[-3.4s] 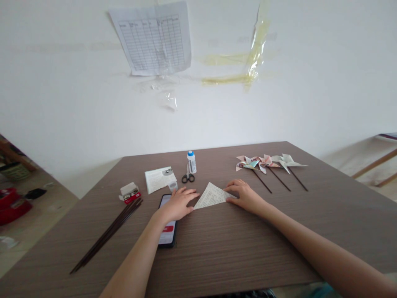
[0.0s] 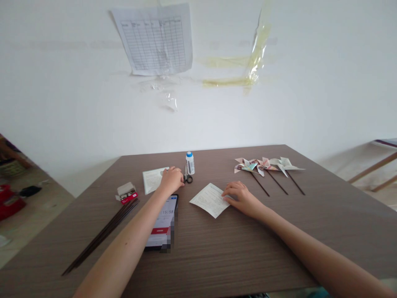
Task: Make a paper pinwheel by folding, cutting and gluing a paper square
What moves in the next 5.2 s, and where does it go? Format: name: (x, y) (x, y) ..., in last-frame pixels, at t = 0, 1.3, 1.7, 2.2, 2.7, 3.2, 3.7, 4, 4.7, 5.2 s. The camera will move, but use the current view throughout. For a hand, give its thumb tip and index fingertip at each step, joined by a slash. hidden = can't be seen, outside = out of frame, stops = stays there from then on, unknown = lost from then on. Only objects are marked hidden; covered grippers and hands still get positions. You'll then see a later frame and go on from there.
printed paper square: (211, 199) (211, 199) (216, 208) (215, 208) (215, 208) (217, 205) (216, 209) (217, 210) (214, 202) (216, 202)
small black-handled scissors: (187, 175) (192, 184) (207, 197) (207, 199) (223, 192) (231, 191) (237, 192) (236, 193) (237, 184) (229, 186)
left hand: (184, 186)/(183, 186) (186, 194)/(189, 200) (202, 209)/(206, 212) (201, 210)/(202, 200) (202, 211)/(201, 202) (205, 211)/(202, 200) (199, 208)/(198, 202) (195, 206)/(198, 204) (192, 201)/(196, 202) (194, 200)/(198, 200)
right hand: (223, 198)/(221, 198) (224, 199)/(221, 199) (224, 199)/(221, 200) (216, 209)/(210, 209) (226, 196)/(222, 190) (233, 195)/(232, 193) (243, 193)/(237, 193) (245, 193)/(234, 190) (240, 188)/(235, 185) (232, 194)/(225, 184)

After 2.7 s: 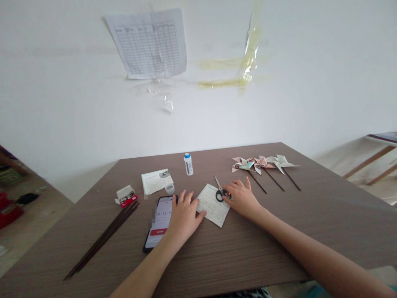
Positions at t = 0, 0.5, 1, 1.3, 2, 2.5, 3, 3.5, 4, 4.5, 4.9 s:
printed paper square: (213, 205) (215, 205) (213, 209) (214, 209) (211, 202) (213, 202) (215, 187) (215, 181) (215, 179) (206, 178) (199, 174)
small black-handled scissors: (221, 191) (228, 191) (234, 191) (234, 192) (234, 183) (227, 186) (232, 183) (235, 181) (236, 179) (236, 180) (223, 206)
left hand: (200, 211)/(199, 202) (203, 211)/(200, 201) (198, 208)/(196, 202) (193, 207)/(196, 204) (191, 202)/(195, 202) (192, 201)/(196, 201) (192, 199)/(194, 191) (203, 199)/(205, 197) (207, 197)/(208, 197) (206, 195)/(207, 197) (202, 191)/(202, 194)
right hand: (223, 195)/(220, 189) (231, 194)/(230, 192) (240, 192)/(235, 192) (242, 191)/(232, 189) (237, 187)/(232, 185) (229, 193)/(223, 184) (229, 189)/(227, 182) (228, 184)/(229, 177) (228, 182)/(230, 174) (228, 179)/(231, 176) (216, 214)/(216, 207)

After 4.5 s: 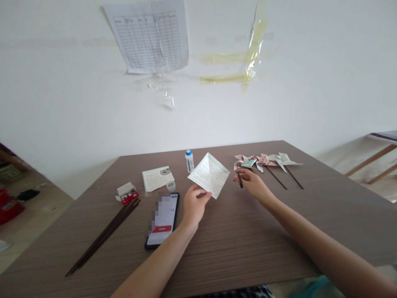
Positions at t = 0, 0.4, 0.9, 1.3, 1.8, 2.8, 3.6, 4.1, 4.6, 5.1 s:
printed paper square: (209, 175) (203, 171) (199, 170) (200, 169) stops
small black-handled scissors: (239, 177) (227, 204) (223, 207) stops
right hand: (231, 177)/(234, 173) (220, 211)/(219, 204) (216, 211)/(214, 209) (214, 214)/(212, 211) (214, 214)/(212, 211) (214, 214)/(212, 211) stops

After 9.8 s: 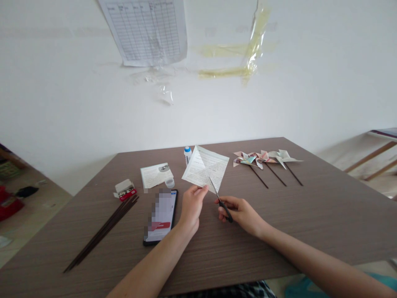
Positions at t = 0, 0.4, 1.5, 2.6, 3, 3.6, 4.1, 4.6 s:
printed paper square: (205, 168) (206, 168) (207, 169) (202, 176) (216, 182) (219, 183) (221, 177) (218, 176)
small black-handled scissors: (220, 202) (220, 202) (220, 201) (237, 186) (238, 180) stops
left hand: (211, 185)/(208, 191) (211, 185)/(208, 192) (211, 186)/(209, 192) (204, 186)/(205, 185) (213, 196)/(215, 196) (209, 188)/(208, 192) (213, 191)/(211, 190) (214, 189)/(214, 188)
right hand: (214, 212)/(213, 207) (214, 212)/(214, 208) (214, 211)/(214, 208) (232, 189)/(230, 183) (233, 185)/(233, 178) (232, 186)/(234, 179) (230, 183)/(235, 179) (226, 185)/(232, 180)

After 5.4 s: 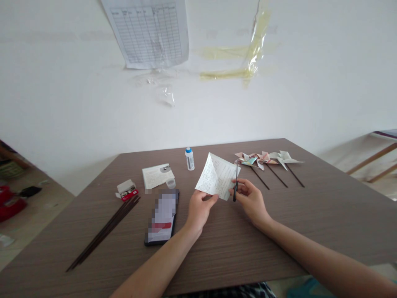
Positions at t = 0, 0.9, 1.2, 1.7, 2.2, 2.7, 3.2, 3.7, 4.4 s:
printed paper square: (217, 176) (215, 174) (208, 171) (201, 168) stops
small black-handled scissors: (236, 185) (234, 187) (239, 184) (227, 199) (224, 206) stops
left hand: (218, 195)/(217, 198) (211, 191)/(211, 195) (207, 188)/(207, 192) (204, 184)/(203, 188) (205, 183)/(203, 188) stops
right hand: (226, 189)/(232, 183) (225, 190)/(228, 184) (230, 186)/(230, 181) (221, 203)/(220, 203) (218, 213)/(215, 211) stops

